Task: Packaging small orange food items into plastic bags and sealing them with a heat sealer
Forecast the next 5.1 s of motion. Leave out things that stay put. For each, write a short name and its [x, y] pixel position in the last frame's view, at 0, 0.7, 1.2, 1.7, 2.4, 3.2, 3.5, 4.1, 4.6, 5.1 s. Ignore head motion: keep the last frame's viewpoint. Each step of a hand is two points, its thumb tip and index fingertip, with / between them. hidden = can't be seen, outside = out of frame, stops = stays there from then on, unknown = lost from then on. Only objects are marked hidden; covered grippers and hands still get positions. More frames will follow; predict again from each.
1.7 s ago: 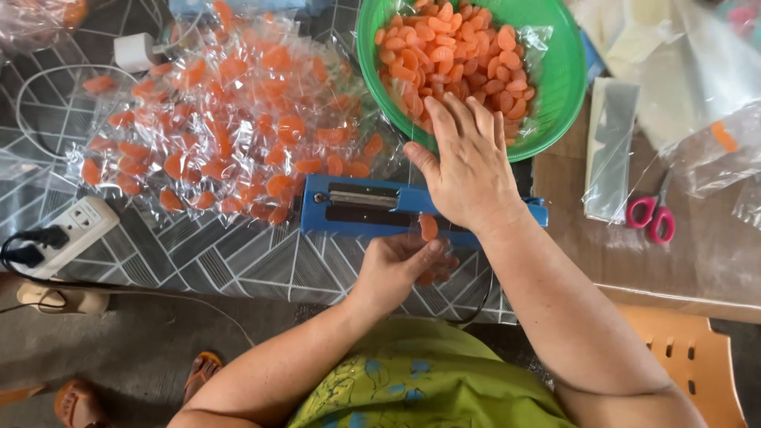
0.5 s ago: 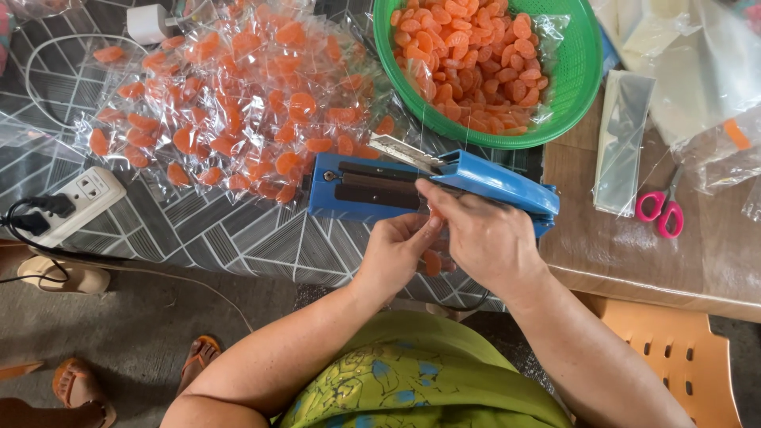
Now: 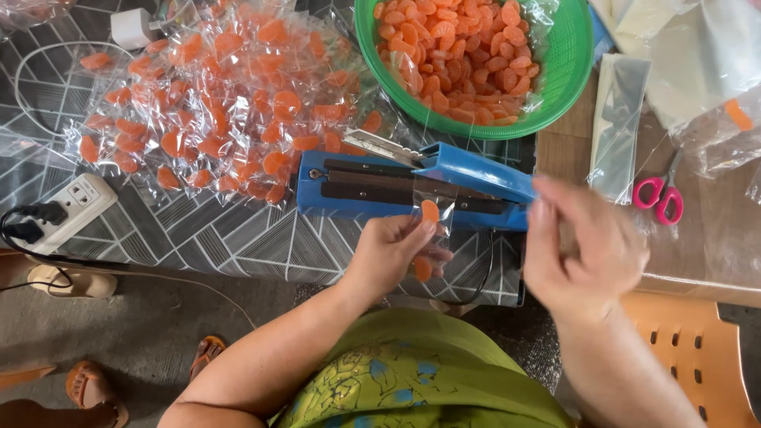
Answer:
clear plastic sleeve with orange candies: [429, 233] [431, 238] [432, 235] [432, 234] [431, 236] [422, 246] [433, 235] [448, 227] [418, 238] [407, 217]
left hand: [432, 226]/[438, 246] [431, 228]/[445, 236] [439, 233]/[445, 238] [439, 231]/[448, 237] [438, 227]/[445, 237] [435, 235]/[437, 237] [441, 228]/[442, 230] [441, 246]/[438, 237] [419, 214]/[423, 213] [426, 227]/[412, 203]
right hand: [543, 194]/[530, 186] [421, 120]/[434, 61] [409, 126]/[423, 72] [409, 126]/[426, 74] [436, 111]/[441, 77] [437, 219]/[411, 183] [475, 222]/[451, 183] [450, 237]/[440, 239] [494, 166]/[490, 172] [453, 80]/[441, 69]

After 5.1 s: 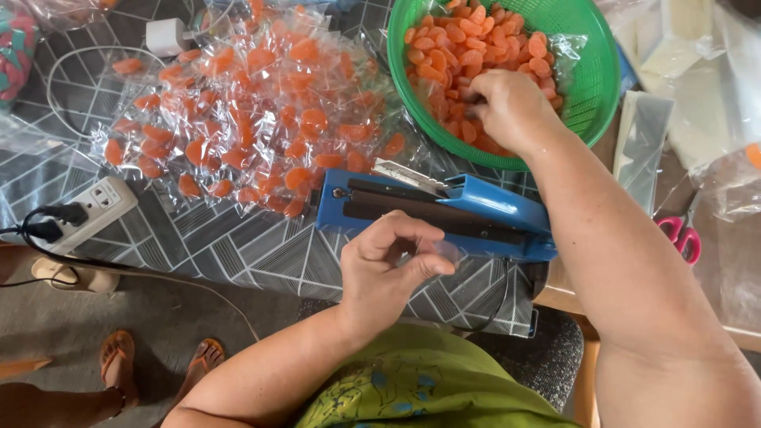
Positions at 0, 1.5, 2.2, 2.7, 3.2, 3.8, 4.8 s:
clear plastic sleeve with orange candies: [433, 253] [453, 262] [452, 271] [450, 275] [431, 258] [426, 269] [434, 266]
orange candy slice: hidden [467, 253] [462, 269] [448, 285] [430, 253] [427, 253] [440, 240]
left hand: [452, 265]/[438, 239] [475, 275]/[459, 241] [456, 278]/[460, 238] [452, 301]/[462, 279] [438, 260]/[439, 272] [433, 262]/[444, 269] [446, 287]/[450, 268]
right hand: [476, 110]/[465, 99] [473, 250]/[478, 250] [469, 263]/[468, 261] [472, 274]/[473, 258] [428, 294]/[433, 259] [445, 323]/[441, 236] [419, 159]/[437, 108]

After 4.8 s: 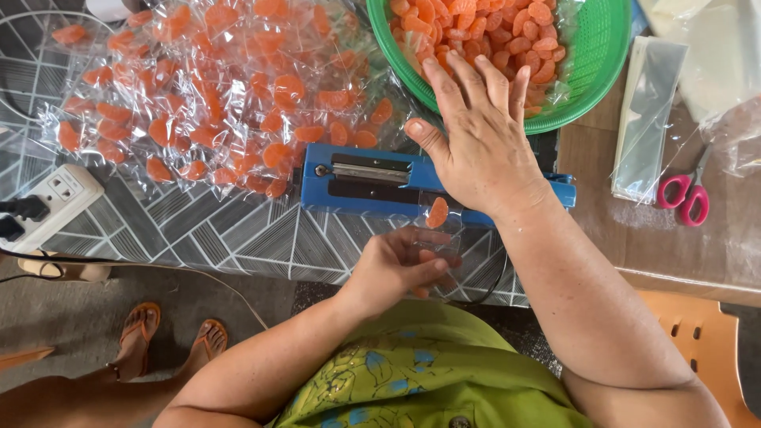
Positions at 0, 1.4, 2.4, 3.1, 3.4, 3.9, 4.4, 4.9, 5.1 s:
clear plastic sleeve with orange candies: [433, 240] [430, 239] [429, 248] [439, 228] [440, 231] [424, 263] [427, 257] [448, 270] [451, 270]
pink-handled scissors: [691, 187] [691, 187] [691, 187] [691, 187] [688, 182] [685, 207] [714, 267] [505, 324] [507, 321]
orange candy slice: [438, 213] [434, 211] [431, 219] [441, 211] [446, 217] [430, 249] [435, 243] [454, 259] [456, 259]
left hand: [446, 263]/[449, 242] [450, 258]/[455, 243] [437, 230]/[446, 242] [435, 237]/[443, 241] [432, 243]/[447, 223] [415, 275]/[422, 213] [419, 287]/[448, 230] [434, 305]/[470, 245] [438, 308]/[473, 246]
right hand: [412, 124]/[430, 62] [417, 118]/[441, 60] [460, 218]/[427, 183] [568, 230]/[559, 221] [697, 193]/[712, 186] [667, 223]/[700, 207] [689, 293]/[700, 256] [504, 362]/[487, 309] [503, 356]/[485, 307]

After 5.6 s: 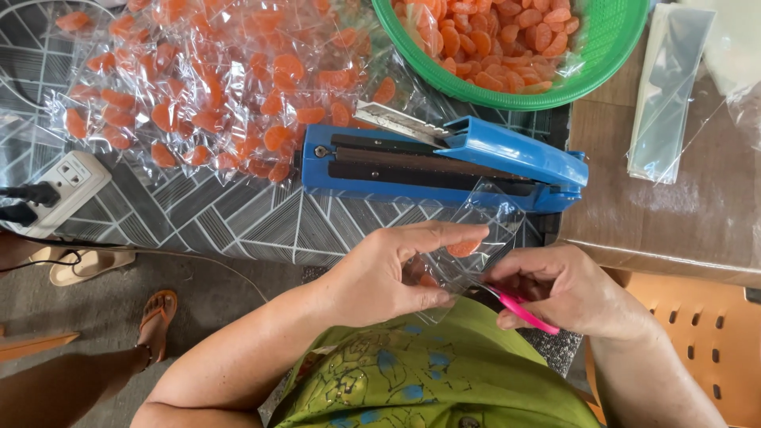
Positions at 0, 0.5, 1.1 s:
pink-handled scissors: [505, 300] [490, 300] [496, 322]
left hand: [450, 298]/[484, 228] [445, 308]/[478, 237] [253, 99]/outside
right hand: [498, 327]/[486, 291] [477, 323]/[464, 290] [489, 354]/[457, 292]

